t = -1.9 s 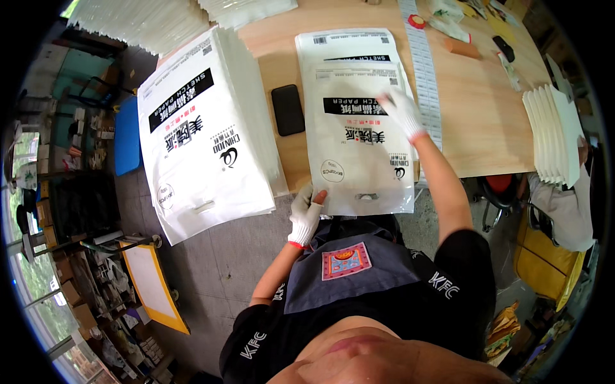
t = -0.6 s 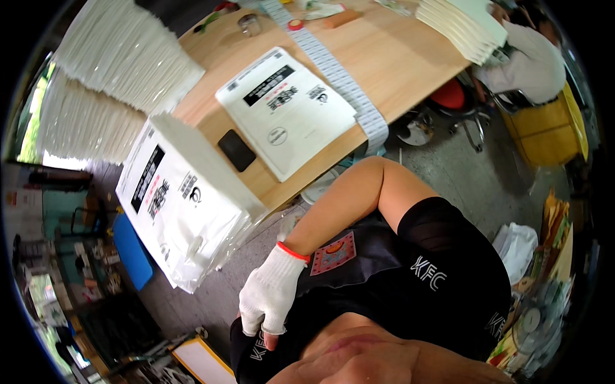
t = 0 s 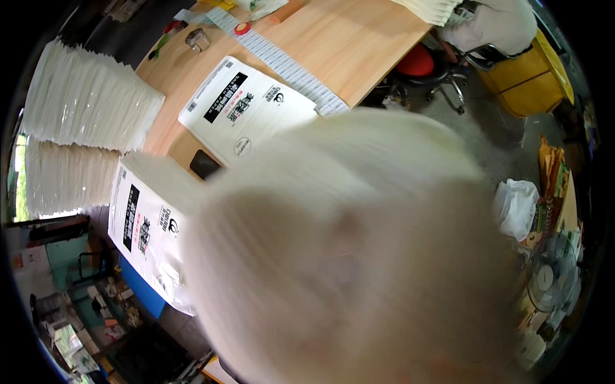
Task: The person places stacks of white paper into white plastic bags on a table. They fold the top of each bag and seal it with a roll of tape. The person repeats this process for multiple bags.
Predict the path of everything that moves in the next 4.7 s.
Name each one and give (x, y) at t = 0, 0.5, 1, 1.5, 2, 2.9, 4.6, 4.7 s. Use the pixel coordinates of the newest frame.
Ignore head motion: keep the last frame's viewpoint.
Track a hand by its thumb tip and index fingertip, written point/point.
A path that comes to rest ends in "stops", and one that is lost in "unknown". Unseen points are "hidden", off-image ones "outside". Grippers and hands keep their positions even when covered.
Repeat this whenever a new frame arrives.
large staggered stack of white paper: (430, 9) (430, 9) (430, 9) outside (399, 12) (361, 50) (360, 20) (360, 20)
left hand: (322, 213)/(322, 207) (372, 135)/(373, 129) (350, 64)/(348, 61) (355, 17)/(356, 17) (353, 2)/(354, 4) (301, 35)/(303, 36) (320, 92)/(323, 88) (317, 95)/(319, 90)
right hand: (400, 320)/(342, 315) (550, 183)/(544, 167) (428, 70)/(423, 63) (444, 22)/(440, 23) (449, 26)/(445, 26) (423, 59)/(417, 57) (408, 58)/(400, 36) (408, 57)/(399, 36)

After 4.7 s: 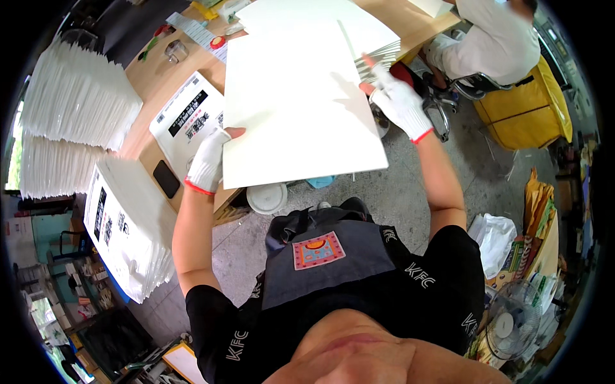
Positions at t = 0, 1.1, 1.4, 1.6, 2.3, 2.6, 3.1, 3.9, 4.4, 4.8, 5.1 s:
white printed plastic bag: (192, 123) (195, 131) (195, 132) (190, 132) (190, 135) (204, 138) (218, 160) (222, 164) (216, 161) stops
bundle of white paper sheets: (298, 108) (250, 146) (246, 141) (230, 147) (271, 174) hidden hidden hidden hidden hidden hidden
long strip of sticker labels: (200, 36) (200, 36) (200, 36) (200, 36) (200, 36) (200, 36) (200, 36) (200, 36) (249, 105) (247, 105) (242, 93)
left hand: (244, 130)/(253, 122) (222, 147)/(221, 148) (223, 152)/(222, 149) (208, 140)/(208, 134) (230, 181)/(231, 177) (243, 149)/(247, 142) (226, 224)/(220, 217) (232, 230)/(226, 230) (277, 167)/(281, 164) (281, 158)/(284, 158) (251, 201)/(251, 201)
right hand: (352, 92)/(349, 67) (273, 177)/(275, 161) (271, 166)/(276, 155) (263, 167)/(269, 156) (252, 152)/(254, 154) (237, 164)/(237, 150) (285, 171)/(290, 165) (333, 142)/(337, 133) (295, 144)/(299, 134) (296, 162)/(298, 156) (277, 145)/(278, 142)

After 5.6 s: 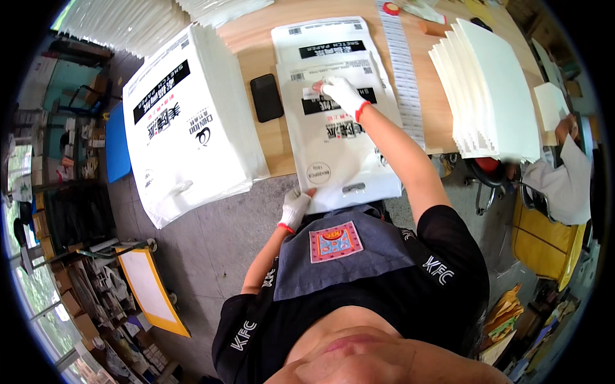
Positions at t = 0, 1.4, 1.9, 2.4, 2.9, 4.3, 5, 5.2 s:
white printed plastic bag: (341, 132) (168, 114) (178, 119) stops
white printed plastic bag: (324, 40) (324, 40) (324, 40) (324, 40) (324, 40) (338, 70) (339, 119) (338, 129)
bundle of white paper sheets: hidden hidden hidden (513, 105) (462, 146) (389, 161) hidden hidden
left hand: (311, 190)/(312, 192) (133, 210)/(134, 196) (249, 198)/(256, 195) (416, 147)/(417, 142) (425, 122)/(425, 120) (358, 103)/(363, 96) (363, 179)/(369, 174) (318, 192)/(317, 182)
right hand: (313, 90)/(313, 91) (252, 113)/(257, 121) (372, 141)/(368, 133) (501, 146)/(504, 138) (498, 181)/(502, 164) (401, 165)/(402, 166) (386, 168)/(393, 159) (394, 171)/(399, 167)

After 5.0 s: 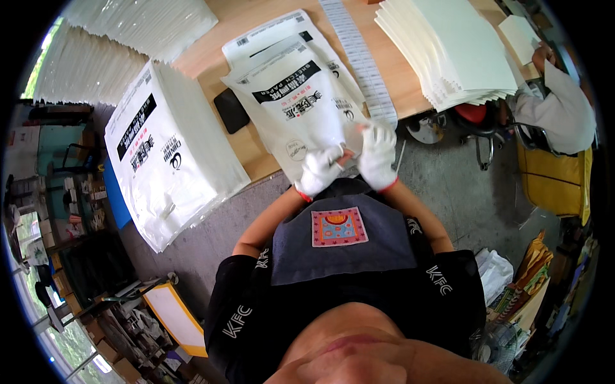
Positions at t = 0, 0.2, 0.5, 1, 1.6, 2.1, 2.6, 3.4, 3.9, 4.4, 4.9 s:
white printed plastic bag: (301, 108) (305, 118) (314, 141) (311, 111) (311, 111) (308, 114) (309, 133) (290, 124) (152, 154) (144, 145) (144, 145)
long strip of sticker labels: (359, 56) (359, 56) (359, 56) (359, 56) (376, 76) (354, 49) stops
left hand: (340, 159)/(345, 152) (302, 183)/(297, 174) (286, 217)/(278, 217) (286, 195)/(284, 193) (378, 141)/(380, 142) (272, 172)/(270, 171) (302, 200)/(303, 205) (265, 177)/(259, 169) (148, 230)/(142, 225) (289, 181)/(288, 174) (410, 80)/(421, 83)
right hand: (360, 142)/(364, 131) (373, 144)/(378, 139) (375, 192)/(382, 188) (391, 147)/(396, 144) (407, 152)/(411, 149) (370, 126)/(368, 124) (263, 87)/(265, 88) (346, 143)/(343, 149) (186, 136)/(200, 139) (441, 87)/(438, 74) (472, 88)/(476, 81)

